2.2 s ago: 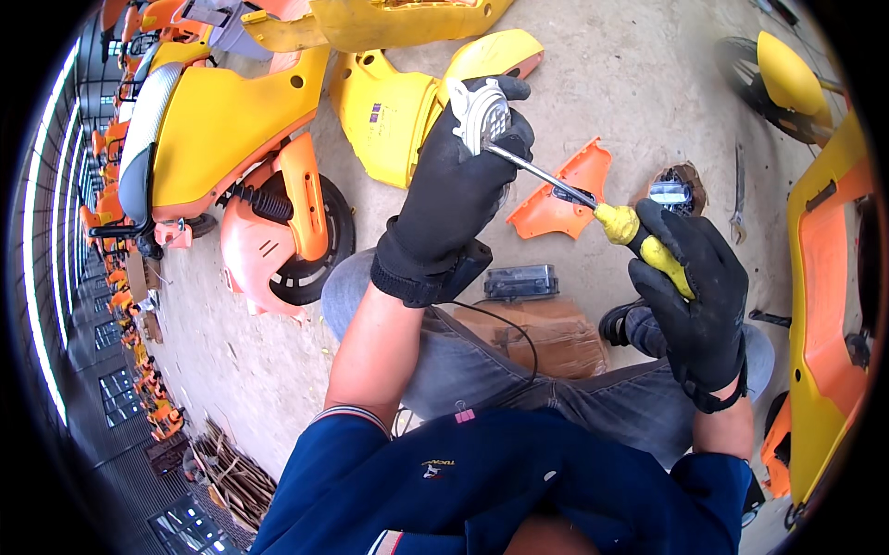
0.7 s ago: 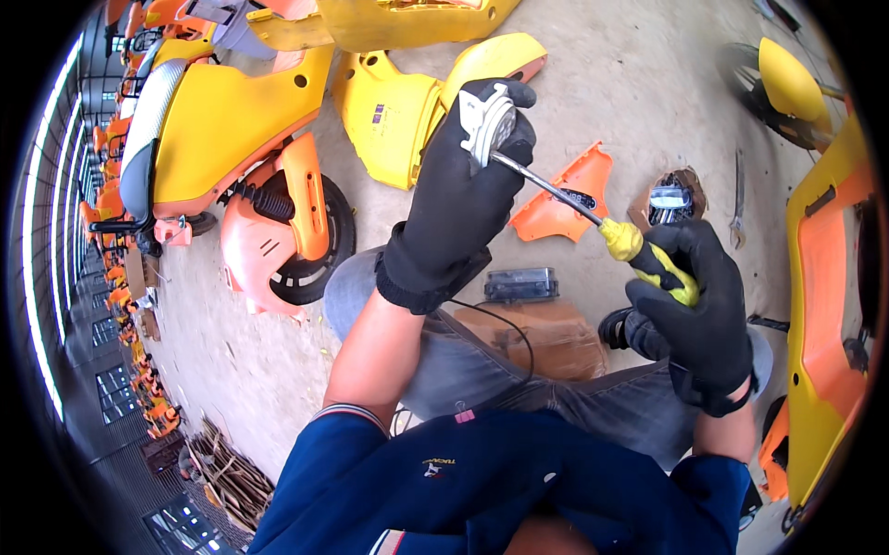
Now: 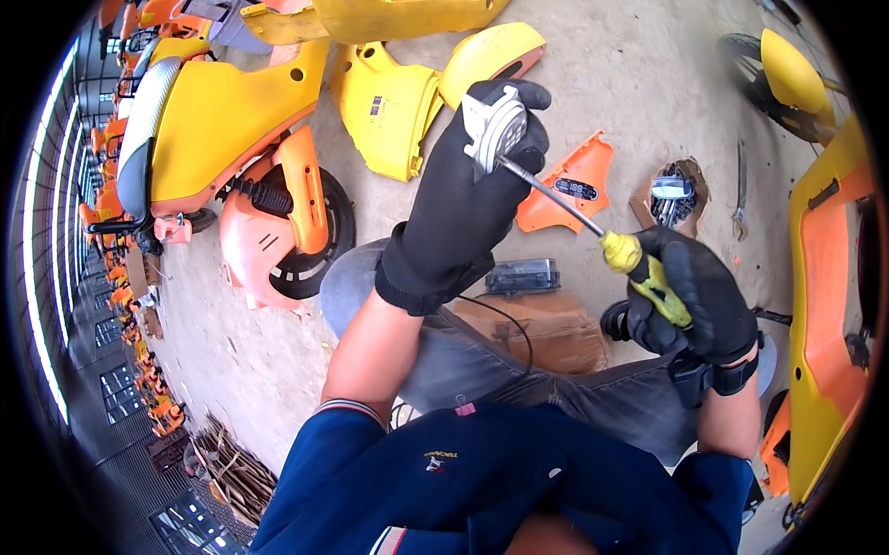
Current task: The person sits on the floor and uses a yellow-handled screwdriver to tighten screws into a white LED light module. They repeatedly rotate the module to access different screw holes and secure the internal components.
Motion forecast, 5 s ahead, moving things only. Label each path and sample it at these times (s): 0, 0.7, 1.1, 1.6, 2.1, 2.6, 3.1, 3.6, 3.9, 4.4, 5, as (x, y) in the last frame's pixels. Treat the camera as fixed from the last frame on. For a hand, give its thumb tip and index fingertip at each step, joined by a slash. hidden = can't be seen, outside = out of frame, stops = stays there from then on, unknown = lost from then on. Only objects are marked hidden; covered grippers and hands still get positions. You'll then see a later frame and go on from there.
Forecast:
white LED light module: (497, 130) (495, 151) (506, 145) (575, 161) (611, 268) (475, 152) (467, 144) (469, 142) (474, 138) (472, 144) (479, 143)
yellow-handled screwdriver: (610, 240) (637, 189) (676, 213) (676, 191) (649, 252) (664, 127) (602, 203) (595, 203) (599, 198) hidden hidden
black oval display panel: (576, 189) (576, 189) (576, 189) (576, 189) (576, 189) (576, 189) (571, 187) (565, 189) (568, 183) (585, 175) (580, 157)
left hand: (539, 157)/(537, 106) (518, 153)/(521, 78) (510, 114)/(527, 61) (559, 137)/(558, 77) (607, 297)/(622, 271) (448, 100)/(474, 84) (491, 165)/(465, 91) (446, 158)/(432, 108) (464, 140)/(475, 108) (432, 105)/(464, 96) (468, 100)/(505, 107)
right hand: (664, 256)/(630, 266) (659, 232)/(637, 218) (640, 248)/(630, 224) (633, 219)/(625, 199) (637, 283)/(631, 237) (652, 141)/(647, 135) (594, 201)/(585, 198) (579, 201)/(558, 197) (584, 197)/(572, 192) (593, 190)/(597, 190) (587, 191)/(588, 189)

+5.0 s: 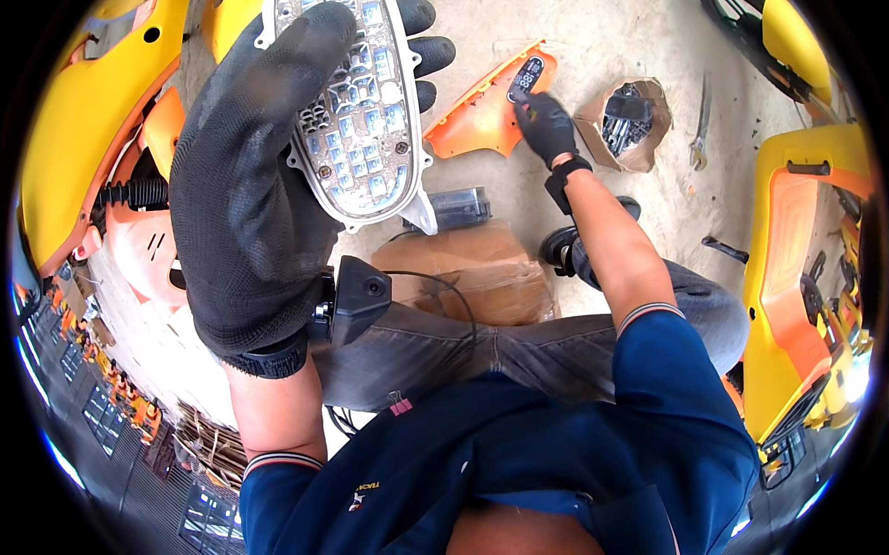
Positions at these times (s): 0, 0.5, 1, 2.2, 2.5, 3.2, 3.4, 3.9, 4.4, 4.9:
white LED light module: (351, 94) (363, 89) (366, 86) (381, 81) (381, 81) (405, 70) (470, 62) (572, 124) (591, 160) (602, 182)
yellow-handled screwdriver: hidden (502, 117) (503, 118) (501, 125) (508, 124) (583, 90) (621, 76) (755, 229) (743, 227) (719, 220)
left hand: (314, 22)/(403, 17) (314, 42)/(374, 18) (357, 78)/(360, 20) (364, 41)/(385, 13) (360, 41)/(390, 13) (377, 22)/outside (414, 45)/outside (544, 87)/(594, 7) (563, 114)/(623, 74) (615, 157)/(636, 89)
right hand: (522, 105)/(522, 102) (486, 114)/(476, 104) (483, 115)/(477, 108) (485, 117)/(484, 114) (492, 117)/(487, 110) (540, 98)/(533, 95) (588, 60)/(582, 55) (729, 184)/(712, 134) (705, 186)/(709, 121) (668, 172)/(695, 128)

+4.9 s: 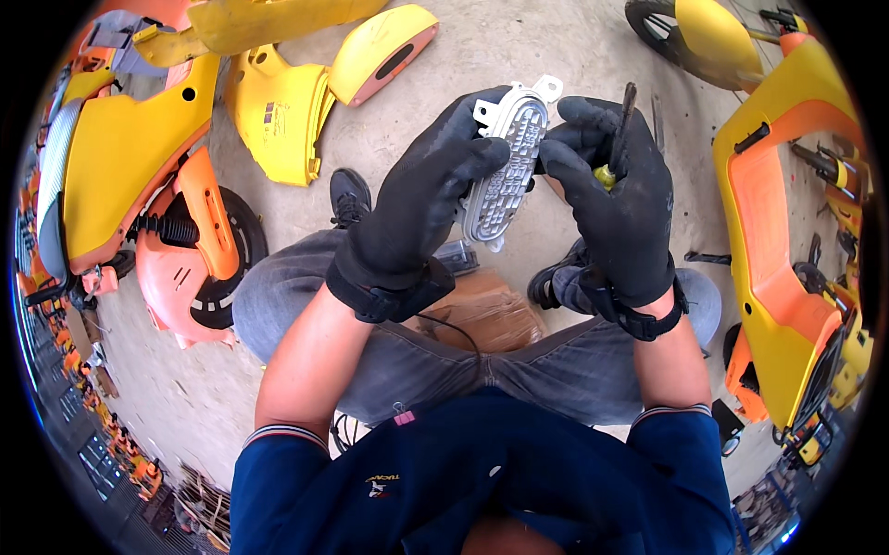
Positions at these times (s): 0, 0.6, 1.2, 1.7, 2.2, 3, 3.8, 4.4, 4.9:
white LED light module: (507, 166) (508, 169) (508, 174) (508, 182) (507, 194) (494, 185) (447, 135) (423, 119) (366, 80)
yellow-handled screwdriver: (608, 171) (607, 176) (604, 172) (600, 177) (597, 181) (622, 178) (597, 116) (607, 102) (592, 135)
left hand: (501, 143)/(522, 106) (503, 153)/(523, 105) (511, 169)/(529, 114) (523, 195)/(532, 129) (522, 212)/(537, 154) (512, 157)/(531, 138) (480, 116)/(470, 96) (451, 103)/(445, 78) (407, 89)/(382, 63)
right hand: (553, 148)/(568, 116) (551, 154)/(569, 126) (553, 154)/(558, 156) (546, 168)/(567, 178) (543, 180)/(568, 186) (604, 129)/(588, 129) (605, 137)/(577, 129) (645, 194)/(645, 129) (650, 217)/(654, 157)

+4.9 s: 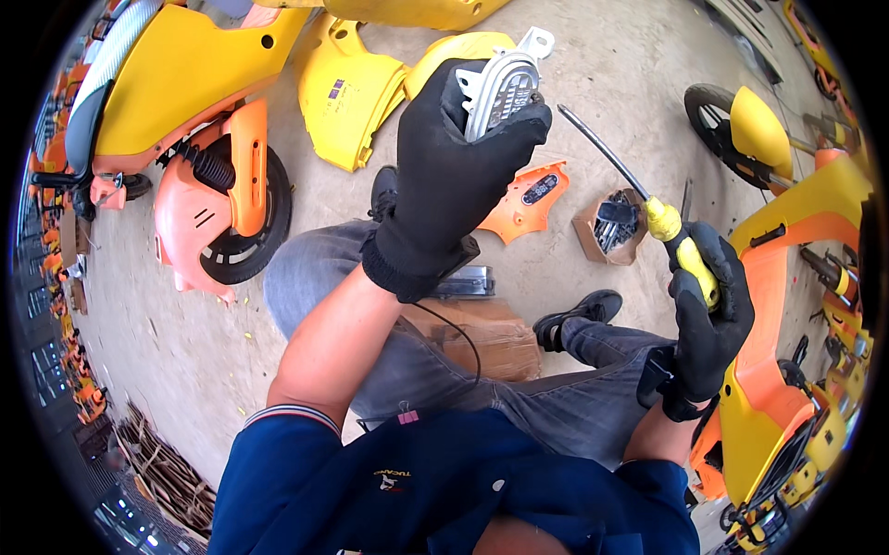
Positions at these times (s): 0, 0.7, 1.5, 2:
white LED light module: (503, 97) (511, 104) (520, 115) (520, 121)
small dark screw: (536, 97) (543, 104) (548, 117) (547, 119)
left hand: (537, 120)/(520, 89) (537, 129)/(521, 87) (543, 134)/(527, 89) (540, 142)/(528, 86)

